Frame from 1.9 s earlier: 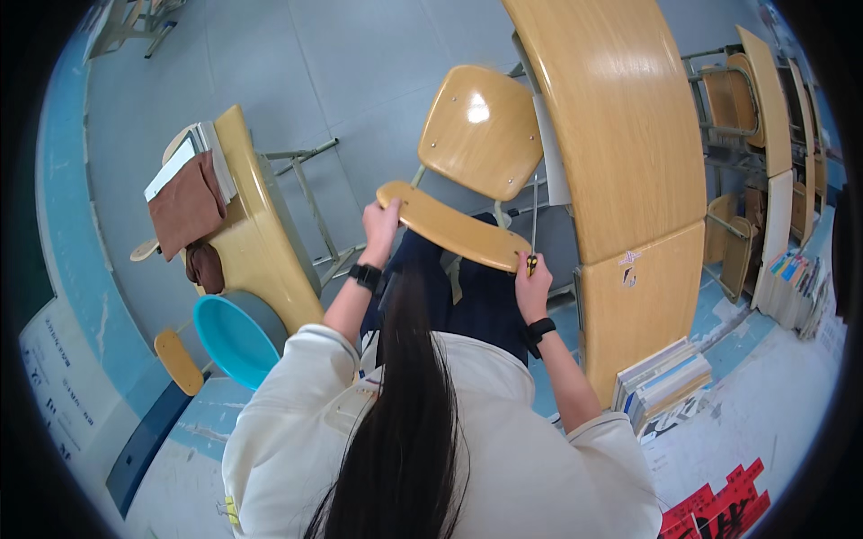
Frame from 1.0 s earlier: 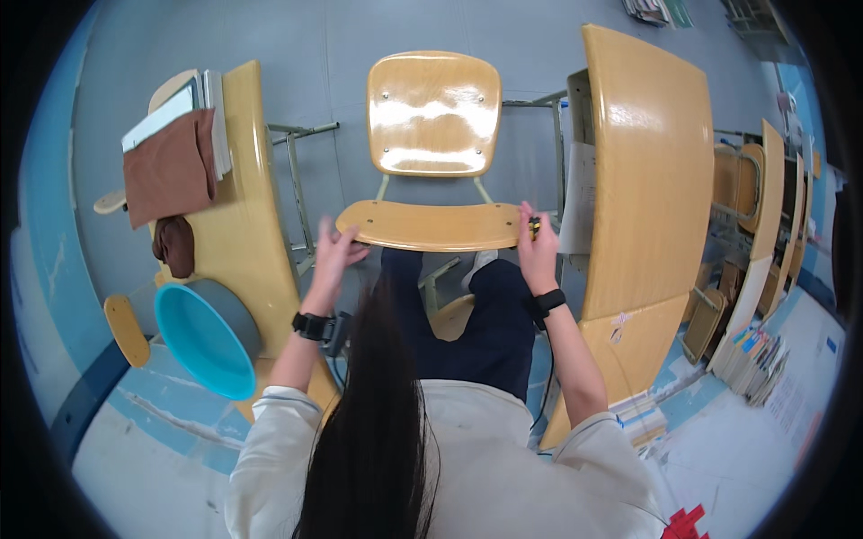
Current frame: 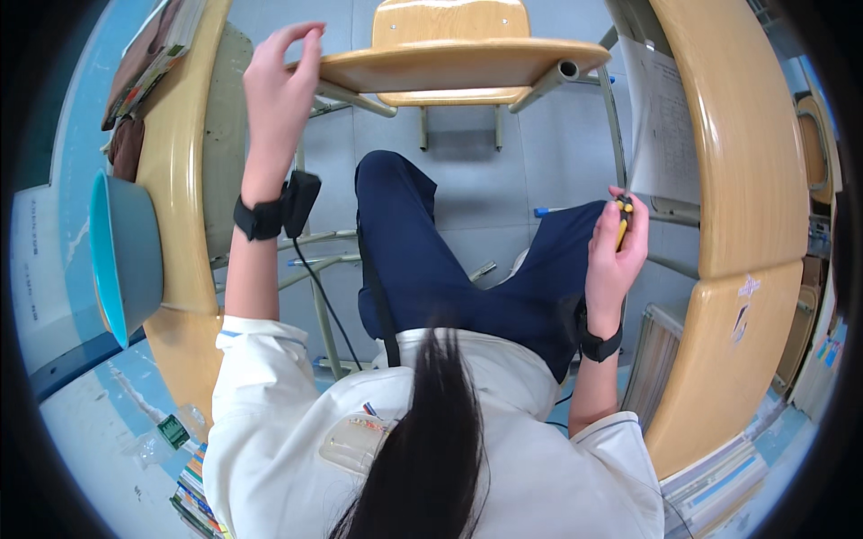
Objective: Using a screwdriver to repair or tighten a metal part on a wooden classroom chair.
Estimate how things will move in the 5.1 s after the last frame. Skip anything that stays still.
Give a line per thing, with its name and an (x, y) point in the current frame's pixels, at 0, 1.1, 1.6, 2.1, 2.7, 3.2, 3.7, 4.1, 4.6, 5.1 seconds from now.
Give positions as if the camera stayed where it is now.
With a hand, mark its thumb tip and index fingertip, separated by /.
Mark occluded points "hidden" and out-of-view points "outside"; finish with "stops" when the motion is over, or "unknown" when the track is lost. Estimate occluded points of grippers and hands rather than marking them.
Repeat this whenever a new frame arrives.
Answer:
yellow and black screwdriver: (627, 193) (569, 177) (573, 171) (575, 170) (565, 185) (576, 185) stops
left hand: (314, 30)/(317, 21) (441, 7)/(418, 35) (450, 14)/(430, 37) (573, 126)/(548, 88) (578, 114)/(593, 122) (581, 128)/(594, 140) (580, 137)/(589, 150) (583, 143)/(593, 158) (580, 138)/(591, 159) (581, 136)/(588, 160)
right hand: (611, 202)/(612, 193) (560, 216)/(565, 209) (553, 210)/(564, 222) (561, 210)/(573, 229) (578, 216)/(550, 245) (595, 218)/(582, 244) (575, 214)/(550, 233) (569, 212)/(553, 228) (585, 215)/(556, 232) (585, 214)/(564, 230)

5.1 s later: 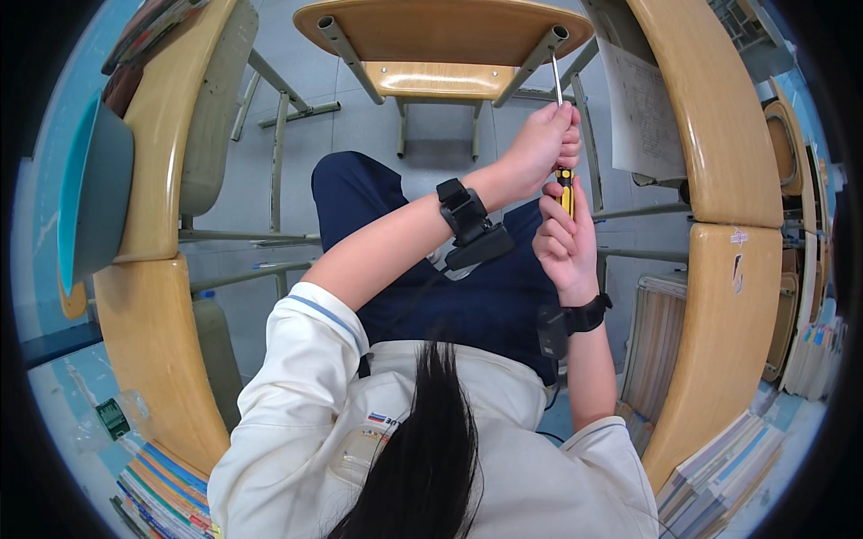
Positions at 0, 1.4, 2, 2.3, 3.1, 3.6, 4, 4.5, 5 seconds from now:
right hand: (575, 176)/(559, 184) (565, 169)/(543, 189) (566, 169)/(541, 184) (573, 171)/(544, 184) (579, 174)/(560, 190) (581, 173)/(565, 188) (561, 170)/(551, 190) stops

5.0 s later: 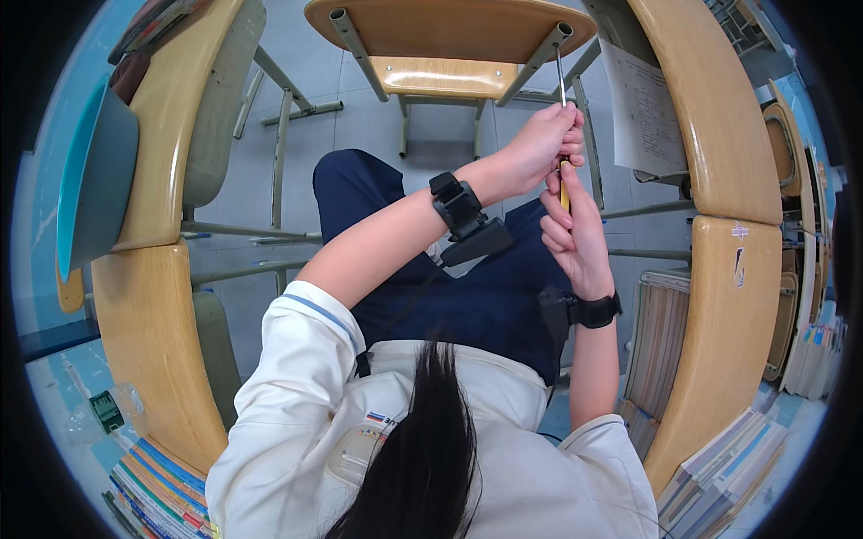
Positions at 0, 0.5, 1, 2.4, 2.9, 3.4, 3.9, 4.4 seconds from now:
right hand: (573, 165)/(555, 185) (588, 171)/(569, 187) (571, 167)/(549, 185) (577, 172)/(568, 182) (581, 165)/(556, 183) (563, 167)/(558, 188) (586, 166)/(564, 184) (593, 167)/(587, 180)

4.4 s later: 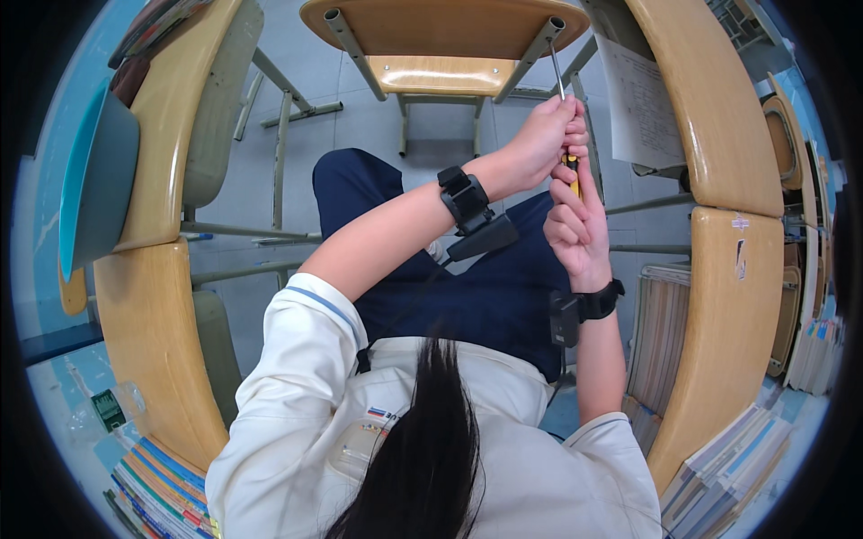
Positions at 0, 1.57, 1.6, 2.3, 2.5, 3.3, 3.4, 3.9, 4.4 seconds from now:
yellow and black screwdriver: (566, 133) (569, 135) (569, 134) (563, 138) (565, 134) (560, 138) (559, 136) (536, 145) (558, 142)
left hand: (573, 92)/(580, 111) (573, 94)/(581, 111) (572, 94)/(580, 110) (570, 93)/(576, 109) (573, 91)/(581, 108) (571, 96)/(580, 115) (569, 102)/(580, 124) (528, 105)/(539, 133) (562, 107)/(567, 137)
right hand: (590, 160)/(583, 173) (573, 157)/(572, 175) (575, 157)/(575, 173) (571, 161)/(552, 177) (587, 156)/(569, 176) (574, 150)/(553, 175) (568, 154)/(549, 178) (555, 169)/(544, 197) (571, 175)/(545, 190)

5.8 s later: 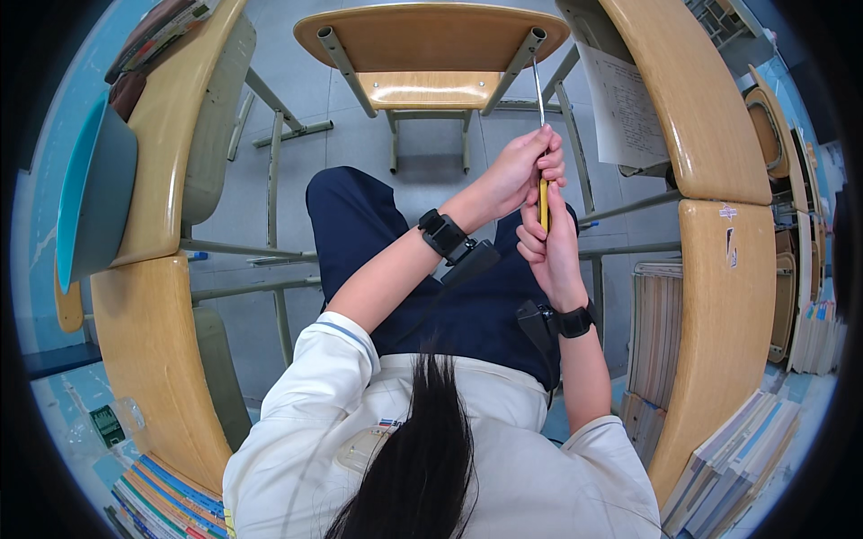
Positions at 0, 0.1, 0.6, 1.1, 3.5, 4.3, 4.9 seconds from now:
right hand: (558, 183)/(533, 200) (556, 182)/(532, 198) (537, 173)/(542, 171) (558, 162)/(542, 183) (559, 155)/(545, 181) (562, 158)/(548, 184) (555, 157)/(540, 185)

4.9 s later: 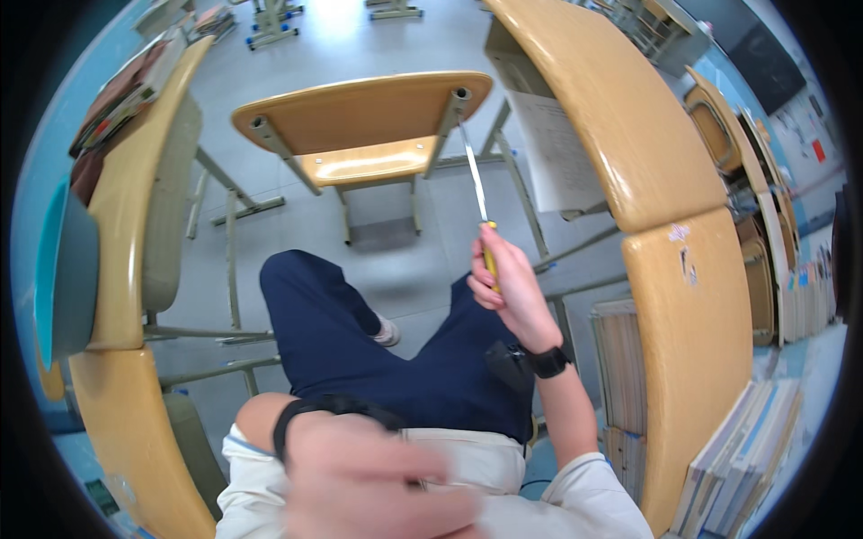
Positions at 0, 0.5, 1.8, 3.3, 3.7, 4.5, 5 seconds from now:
left hand: outside outside (492, 170)/(508, 182) (495, 174)/(505, 183) (495, 170)/(505, 182) stops
right hand: (492, 224)/(481, 254) (501, 223)/(492, 253) (505, 229)/(486, 241) (496, 232)/(489, 253) (513, 225)/(496, 251) (496, 231)/(485, 247) (500, 226)/(486, 245)

